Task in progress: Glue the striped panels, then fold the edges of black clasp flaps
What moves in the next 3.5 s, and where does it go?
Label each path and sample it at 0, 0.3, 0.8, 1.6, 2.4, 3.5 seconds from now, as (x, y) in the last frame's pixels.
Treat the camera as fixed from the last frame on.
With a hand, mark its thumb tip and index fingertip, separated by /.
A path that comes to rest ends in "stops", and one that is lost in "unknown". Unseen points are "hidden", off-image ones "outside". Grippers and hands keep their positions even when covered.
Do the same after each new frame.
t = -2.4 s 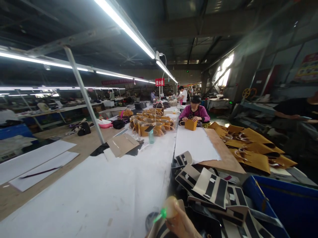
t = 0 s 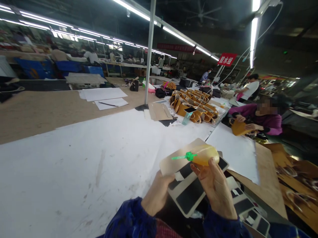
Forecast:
yellow glue bottle with green nozzle: (204, 156) (200, 157) (201, 160) (195, 167) (190, 175) (205, 158)
beige panel with black stripes: (191, 177) (190, 176) (191, 176) (187, 171) (187, 165) (183, 168)
left hand: (182, 174)/(183, 161) (180, 172)/(180, 161) (179, 173)/(178, 160) (174, 171)/(175, 157) (175, 165)/(176, 157) (167, 165)/(170, 156)
right hand: (211, 155)/(204, 152) (199, 162)/(196, 150) (204, 161)/(201, 152) (189, 171)/(204, 162) (187, 176)/(201, 166) (191, 165)/(208, 160)

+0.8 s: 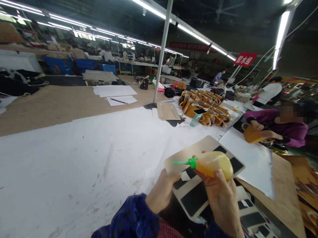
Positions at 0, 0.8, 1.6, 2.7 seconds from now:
yellow glue bottle with green nozzle: (213, 165) (206, 171) (200, 179) (217, 164)
beige panel with black stripes: (200, 180) (197, 174) (197, 168) (192, 171)
left hand: (187, 175)/(187, 162) (183, 172)/(184, 158) (184, 167)/(185, 158) (176, 165)/(178, 156)
right hand: (216, 166)/(212, 157) (198, 175)/(215, 168) (196, 180)/(211, 171) (201, 169)/(220, 166)

